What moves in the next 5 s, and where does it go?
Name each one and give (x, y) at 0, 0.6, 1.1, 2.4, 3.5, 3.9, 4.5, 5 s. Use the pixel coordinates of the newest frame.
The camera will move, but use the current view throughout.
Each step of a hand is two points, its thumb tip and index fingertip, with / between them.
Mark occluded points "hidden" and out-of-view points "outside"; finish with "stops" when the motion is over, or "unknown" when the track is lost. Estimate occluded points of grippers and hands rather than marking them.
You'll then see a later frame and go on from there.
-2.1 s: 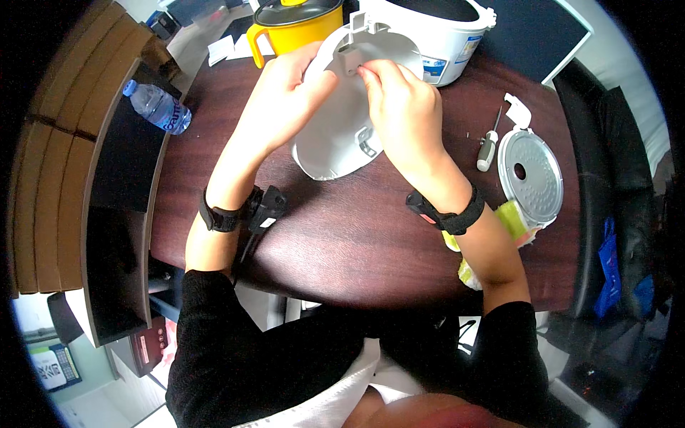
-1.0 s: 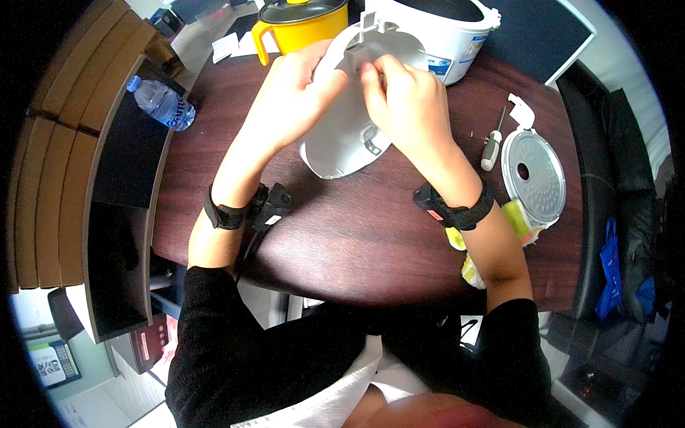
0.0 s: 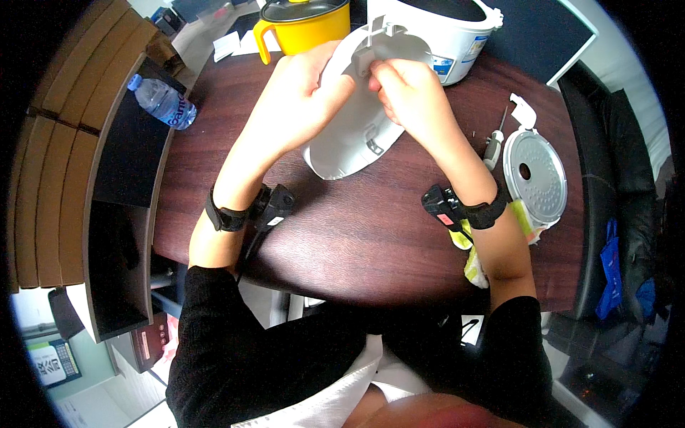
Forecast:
small metal screw: hidden hidden hidden hidden hidden hidden (470, 133) (453, 107)
left hand: (346, 76)/(355, 59) (344, 83)/(350, 67) (337, 81)/(348, 62) (343, 80)/(349, 65) (333, 73)/(345, 58) (319, 69)/(329, 38) (338, 76)/(351, 56) (340, 71)/(353, 46)
right hand: (372, 70)/(371, 88) (375, 70)/(384, 75) (375, 76)/(387, 80) (377, 68)/(370, 85) (429, 38)/(414, 55) (474, 28)/(459, 50) (468, 127)/(484, 137) (453, 104)/(463, 114)

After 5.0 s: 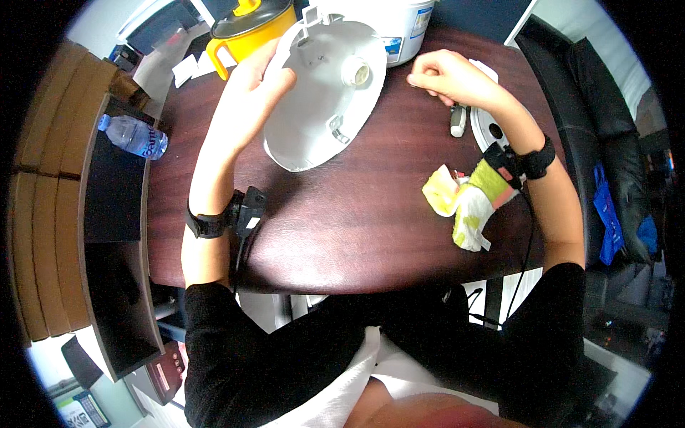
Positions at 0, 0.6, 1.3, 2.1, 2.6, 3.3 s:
white plastic rice cooker lid: (324, 95) (314, 95) (310, 100) (308, 100) (310, 102) (314, 102)
small metal screw: (409, 82) (310, 66) (309, 65) (311, 65) (314, 66) (317, 67)
left hand: (289, 70)/(298, 44) (288, 72)/(300, 52) (291, 69)/(303, 55) (293, 74)/(304, 61) (298, 78)/(308, 49) (297, 82)/(311, 53)
right hand: (408, 79)/(421, 87) (314, 69)/(315, 66) (313, 68)/(321, 61) (317, 68)/(327, 67) (318, 75)/(331, 73) (322, 73)/(331, 73)

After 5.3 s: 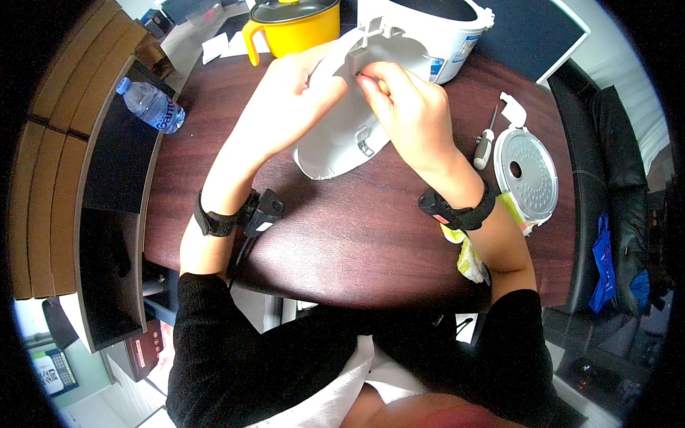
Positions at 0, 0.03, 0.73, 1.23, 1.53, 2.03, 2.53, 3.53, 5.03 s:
left hand: (338, 81)/(350, 64) (338, 81)/(349, 64) (338, 81)/(351, 64) (337, 82)/(351, 66) (339, 84)/(352, 63) (339, 85)/(351, 61) (345, 92)/(363, 57) (346, 93)/(362, 52) (343, 89)/(358, 50)
right hand: (363, 82)/(370, 74) (363, 82)/(370, 75) (362, 83)/(366, 72) (363, 82)/(370, 75) (360, 80)/(373, 83) (359, 84)/(373, 87) (373, 78)/(355, 90) (373, 80)/(358, 98) (366, 83)/(375, 77)

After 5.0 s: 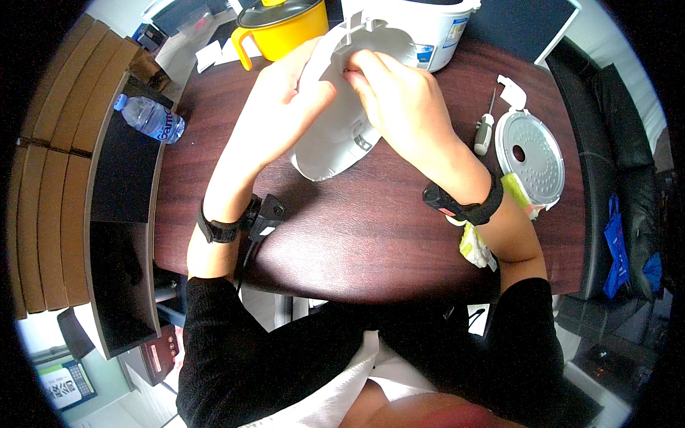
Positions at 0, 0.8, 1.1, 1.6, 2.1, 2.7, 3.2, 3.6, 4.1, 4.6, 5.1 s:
white plastic rice cooker lid: (342, 105) (347, 112) (352, 95) (342, 109) (346, 112) (345, 125) (342, 129) (341, 122) (321, 121) (321, 123) (313, 127)
small metal screw: hidden hidden hidden hidden hidden hidden hidden (340, 71) (319, 77) stops
small metal screw: hidden hidden hidden hidden hidden hidden hidden (328, 76) (309, 82) stops
left hand: (326, 85)/(339, 45) (332, 90)/(344, 54) (346, 102)/(352, 56) (319, 87)/(328, 57) (318, 84)/(329, 66) (295, 81)/(302, 72) (300, 81)/(309, 89) (275, 77)/(290, 81) (284, 85)/(292, 64) (298, 74)/(306, 62) (306, 63)/(317, 30)
right hand: (351, 77)/(359, 70) (349, 76)/(353, 85) (358, 74)/(357, 92) (346, 82)/(356, 86) (341, 82)/(344, 95) (342, 90)/(346, 82) (335, 91)/(345, 83) (377, 59)/(385, 58) (469, 85)/(476, 93) (480, 123)/(485, 115) (479, 123)/(486, 115)

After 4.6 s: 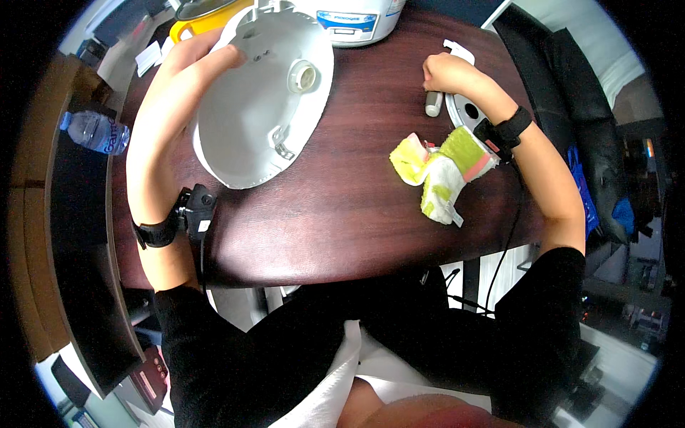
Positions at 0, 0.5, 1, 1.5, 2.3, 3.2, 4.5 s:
white plastic rice cooker lid: (264, 98) (256, 103) (256, 98) (267, 58) (290, 51) (299, 31) (271, 20)
small metal screw: (267, 52) (261, 52) (261, 50) (246, 11) (273, 17) outside hidden
small metal screw: (257, 58) (252, 57) (252, 55) (235, 18) (263, 21) outside hidden
small metal screw: (423, 87) (422, 84) (387, 85) hidden hidden hidden hidden
left hand: (237, 51)/(245, 40) (244, 37)/(256, 5) (235, 47)/(244, 25) (182, 27)/(195, 22) (192, 53)/(233, 25) (186, 58)/(245, 17) (214, 32)/(226, 15)
right hand: (429, 87)/(434, 78) (428, 86)/(434, 79) (389, 82)/(397, 83) (371, 24)/(362, 27) (367, 24)/(364, 32) (355, 30)/(346, 26) (311, 47)/(311, 44)

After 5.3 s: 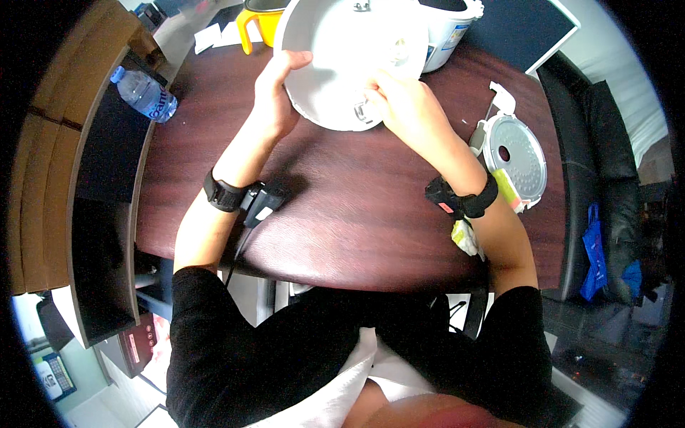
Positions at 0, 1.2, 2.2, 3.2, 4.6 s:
white plastic rice cooker lid: (348, 56) (317, 88) (319, 87) (327, 92) (312, 87)
small metal screw: (366, 6) (321, 35) (325, 37) (336, 45) hidden
small metal screw: (358, 6) (312, 38) (316, 42) (328, 48) hidden
left hand: (304, 51)/(318, 39) (277, 115)/(295, 84) (286, 116)/(303, 93) (294, 115)/(307, 95) (274, 110)/(284, 81)
right hand: (368, 92)/(374, 86) (353, 115)/(358, 110) (349, 118)/(356, 121) (347, 125)/(358, 126) (339, 110)/(336, 125)

